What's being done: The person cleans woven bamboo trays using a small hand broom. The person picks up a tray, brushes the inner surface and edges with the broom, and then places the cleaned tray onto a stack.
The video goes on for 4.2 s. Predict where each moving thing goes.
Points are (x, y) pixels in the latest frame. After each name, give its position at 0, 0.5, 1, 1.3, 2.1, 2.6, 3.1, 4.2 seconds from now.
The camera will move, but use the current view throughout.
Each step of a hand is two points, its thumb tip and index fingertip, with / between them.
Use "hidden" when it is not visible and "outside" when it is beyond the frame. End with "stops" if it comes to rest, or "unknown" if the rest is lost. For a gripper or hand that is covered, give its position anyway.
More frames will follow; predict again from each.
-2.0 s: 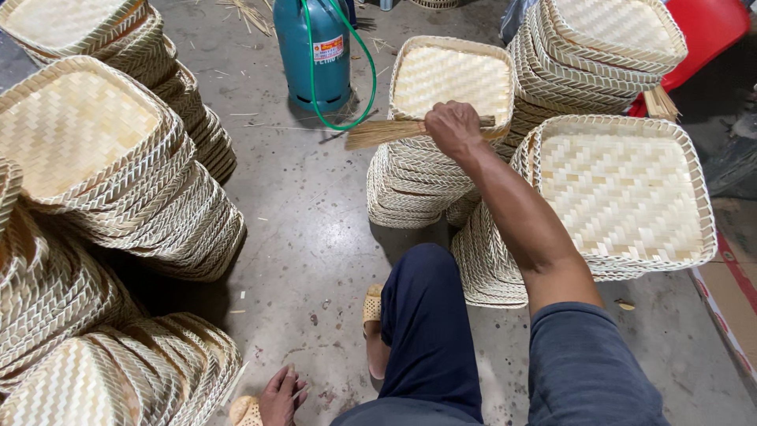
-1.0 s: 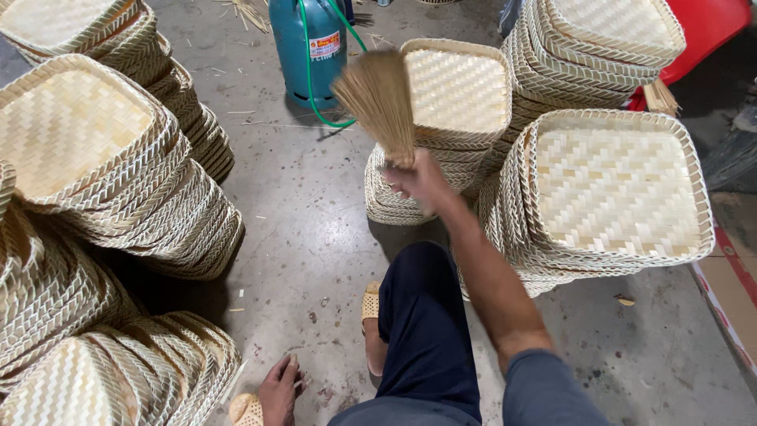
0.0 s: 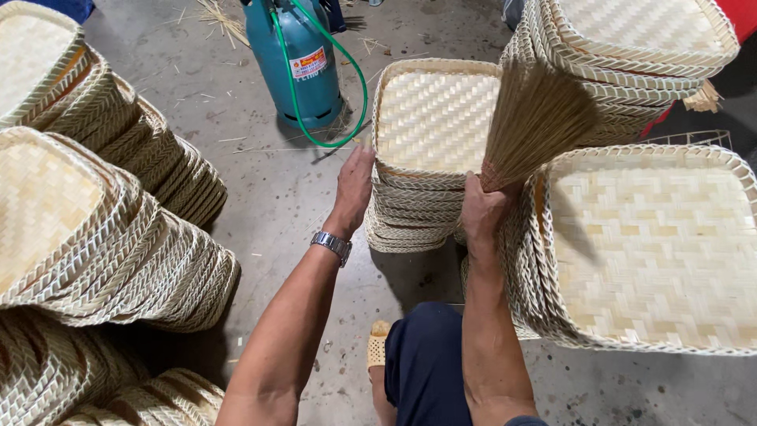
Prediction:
small straw hand broom: (526, 136) (540, 130) (481, 170) (303, 277) (275, 328) (225, 280) (298, 287) outside
left hand: (369, 148)/(370, 141) (377, 142)/(388, 151) (352, 206)/(339, 189) (185, 350)/(171, 340) outside outside outside outside
right hand: (473, 174)/(499, 167) (480, 166)/(482, 173) (439, 198)/(464, 193) (323, 316)/(336, 292) (307, 350)/(321, 341) (191, 347)/(194, 344) (289, 347)/(294, 344) (235, 421)/(218, 417)

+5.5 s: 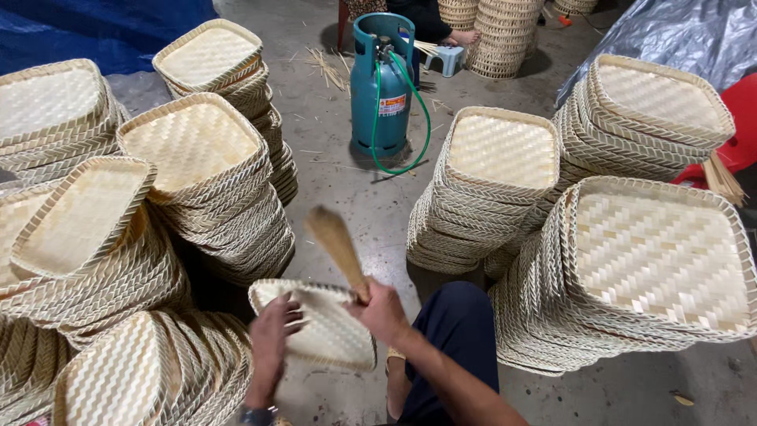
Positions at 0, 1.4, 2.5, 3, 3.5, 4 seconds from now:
small straw hand broom: (343, 254) (342, 245) (300, 323) (283, 335) (333, 233) (298, 305)
pale woven bamboo tray: (317, 323) (259, 305) (214, 285) (212, 282) (264, 294) (288, 235)
left hand: (279, 300)/(291, 301) (225, 321)/(227, 307) (175, 320)/(183, 297) (195, 316)/(201, 299) (279, 329)/(282, 320) (307, 323)/(307, 301)
right hand: (344, 305)/(357, 293) (357, 273)/(352, 268) (339, 314)/(333, 313) (323, 338)/(321, 344) (349, 275)/(344, 258) (343, 289)/(338, 277)

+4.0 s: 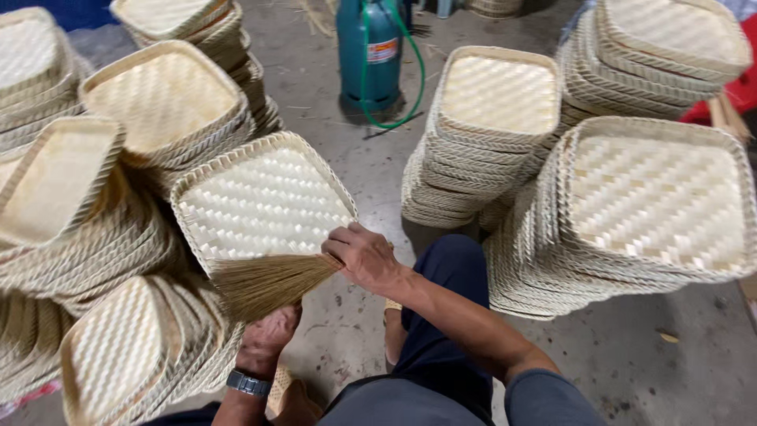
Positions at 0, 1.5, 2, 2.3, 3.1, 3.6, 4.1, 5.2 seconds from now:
small straw hand broom: (284, 279) (420, 87) (429, 108) (429, 111) (337, 245) (333, 265) (189, 205) (284, 264)
pale woven bamboo tray: (266, 207) (495, 77) (493, 79) (493, 79) (484, 105) stops
yellowish woven bamboo tray: (57, 180) (57, 180) (57, 180) (57, 180) (57, 180) (30, 198) (199, 237) (216, 246)
left hand: (298, 295)/(296, 273) (307, 347)/(306, 322) (310, 349)/(306, 325) (309, 349)/(304, 326) (214, 283)/(211, 274) (59, 246)/(69, 250) (174, 301)/(172, 291) (196, 316)/(193, 302)
right hand: (331, 260)/(325, 249) (460, 114)/(460, 114) (477, 109)/(472, 121) (472, 111)/(470, 123) (354, 276)/(364, 277) (355, 284)/(363, 274) (271, 222)/(239, 205) (329, 258)/(325, 256)

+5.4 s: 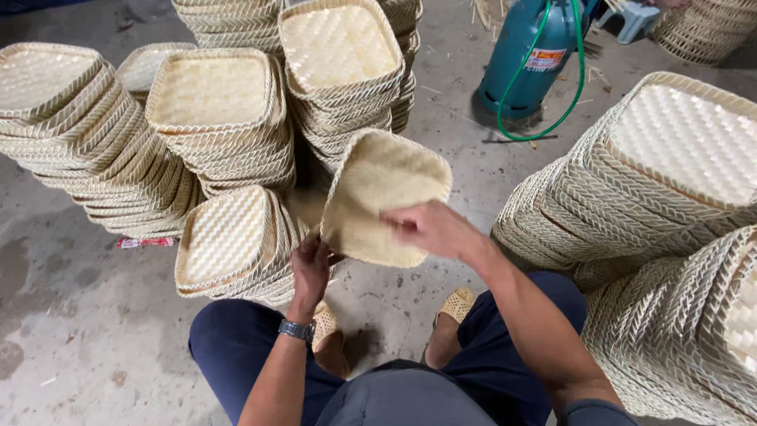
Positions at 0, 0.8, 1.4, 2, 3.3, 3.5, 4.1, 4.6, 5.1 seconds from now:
small straw hand broom: (343, 215) (461, 162) (371, 196) (454, 187) (437, 181) (406, 196) (379, 255) (429, 177) (359, 226)
yellowish woven bamboo tray: (386, 199) (378, 204) (371, 226) (385, 229) (359, 221) (358, 227) (339, 200) (329, 192) (311, 175)
left hand: (321, 233)/(323, 223) (319, 246)/(322, 232) (315, 225)/(311, 205) (362, 214)/(357, 199) (322, 215)/(328, 209) (317, 216)/(322, 209) (296, 206)/(302, 201) (275, 196)/(282, 190) (278, 195)/(286, 190)
right hand: (410, 218)/(401, 199) (441, 208)/(448, 211) (394, 235)/(397, 218) (422, 243)/(435, 239) (456, 226)/(449, 209) (455, 224)/(445, 209) (427, 265)/(415, 254) (459, 215)/(449, 200) (411, 253)/(403, 246)

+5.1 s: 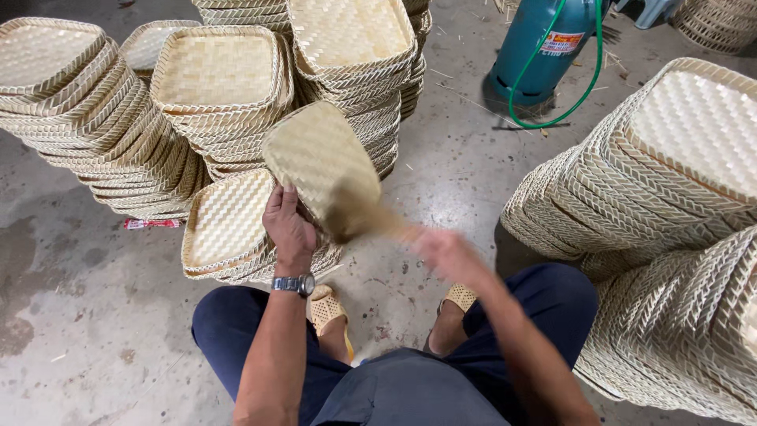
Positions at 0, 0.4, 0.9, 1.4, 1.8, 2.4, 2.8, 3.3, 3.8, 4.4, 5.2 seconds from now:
small straw hand broom: (369, 218) (488, 155) (476, 167) (417, 241) (380, 260) (363, 242) (502, 169) (653, 139) (662, 88) (586, 100) (466, 185)
yellowish woven bamboo tray: (322, 166) (386, 186) (387, 218) (352, 209) (349, 185) (414, 186) (567, 96) (715, 100) (719, 117) (705, 120) (681, 123)
left hand: (288, 185)/(296, 181) (389, 258)/(413, 241) (303, 212)/(320, 203) (294, 202)/(304, 200) (292, 211)/(296, 211) (371, 250)/(365, 249) (365, 259)/(353, 243) (372, 268)/(360, 254) (378, 277)/(371, 266) (385, 279)/(377, 269) (354, 238)/(345, 223)
right hand: (421, 246)/(413, 239) (443, 202)/(450, 212) (456, 218)/(457, 219) (449, 242)/(460, 242) (430, 284)/(422, 252) (425, 257)/(426, 246) (574, 170)/(576, 169) (727, 146)/(723, 169) (675, 149)/(678, 150) (625, 142)/(622, 142) (473, 228)/(479, 227)

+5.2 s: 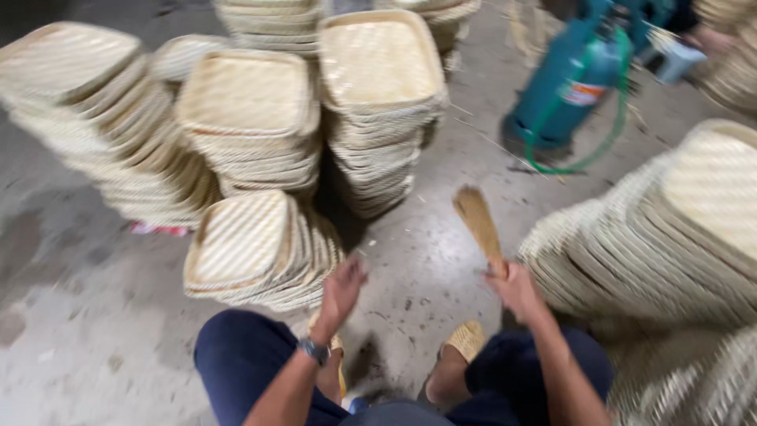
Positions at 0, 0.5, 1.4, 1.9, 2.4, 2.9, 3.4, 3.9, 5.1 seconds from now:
small straw hand broom: (481, 230) (422, 273) (415, 288) (426, 260) (397, 221) (407, 245) (363, 249) (471, 192) (346, 270)
golden woven bamboo tray: (262, 97) (262, 97) (258, 109) (218, 76) (356, 205) (371, 197) (385, 215) (379, 261) (397, 241)
left hand: (362, 270)/(354, 253) (227, 116)/(194, 131) (193, 118)/(180, 119) (149, 112)/(138, 89) (282, 240)/(276, 220) (304, 251)/(292, 229) (316, 252)/(312, 225) (320, 230)/(330, 211) (353, 257)/(340, 229)
right hand: (485, 275)/(490, 274) (443, 305)/(457, 302) (436, 315)/(447, 307) (448, 289)/(451, 271) (422, 257)/(407, 253) (442, 284)/(439, 276) (419, 283)/(402, 266) (460, 253)/(472, 244) (408, 303)/(396, 293)

